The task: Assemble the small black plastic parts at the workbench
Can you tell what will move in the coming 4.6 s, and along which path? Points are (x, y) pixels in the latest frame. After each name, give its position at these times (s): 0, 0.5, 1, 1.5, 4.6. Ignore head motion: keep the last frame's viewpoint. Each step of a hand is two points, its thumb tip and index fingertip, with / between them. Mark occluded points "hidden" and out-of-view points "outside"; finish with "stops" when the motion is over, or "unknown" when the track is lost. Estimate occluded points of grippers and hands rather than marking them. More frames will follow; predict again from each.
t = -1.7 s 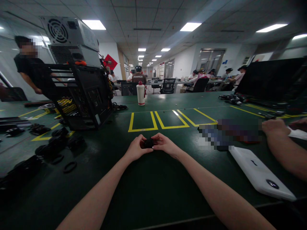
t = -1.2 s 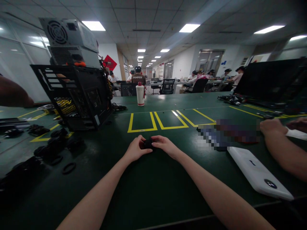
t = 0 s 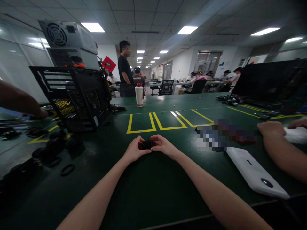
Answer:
small black cylindrical plastic assembly: (147, 144) (147, 145) (147, 145) (147, 144) (120, 161)
left hand: (150, 152)/(145, 144) (150, 151)/(146, 144) (151, 151)/(146, 144) (151, 152)/(146, 144) (126, 159)/(123, 149)
right hand: (152, 150)/(151, 139) (152, 149)/(151, 140) (153, 151)/(152, 140) (153, 150)/(152, 140) (156, 154)/(152, 146)

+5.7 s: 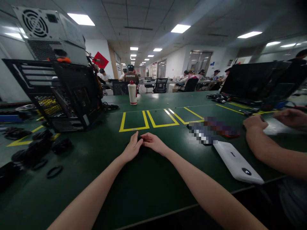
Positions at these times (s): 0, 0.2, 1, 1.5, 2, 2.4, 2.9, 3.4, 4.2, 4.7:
left hand: (142, 139)/(138, 131) (142, 139)/(137, 130) (142, 144)/(135, 131) (137, 145)/(135, 140) stops

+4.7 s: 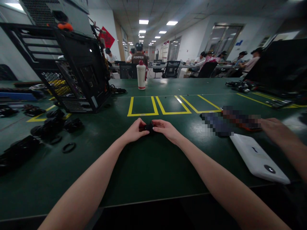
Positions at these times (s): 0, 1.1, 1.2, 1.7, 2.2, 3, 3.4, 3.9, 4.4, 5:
left hand: (148, 132)/(146, 127) (148, 132)/(146, 127) (148, 132)/(146, 127) (149, 134)/(146, 126) (151, 132)/(146, 125) (152, 135)/(148, 124) (151, 135)/(148, 127) (153, 137)/(148, 129) (153, 135)/(149, 127) (151, 136)/(149, 126)
right hand: (154, 129)/(152, 122) (154, 129)/(152, 122) (154, 129)/(152, 123) (154, 130)/(152, 122) (154, 131)/(151, 121) (158, 130)/(153, 121) (158, 132)/(153, 122) (157, 135)/(153, 123) (158, 131)/(154, 121) (158, 128)/(154, 122)

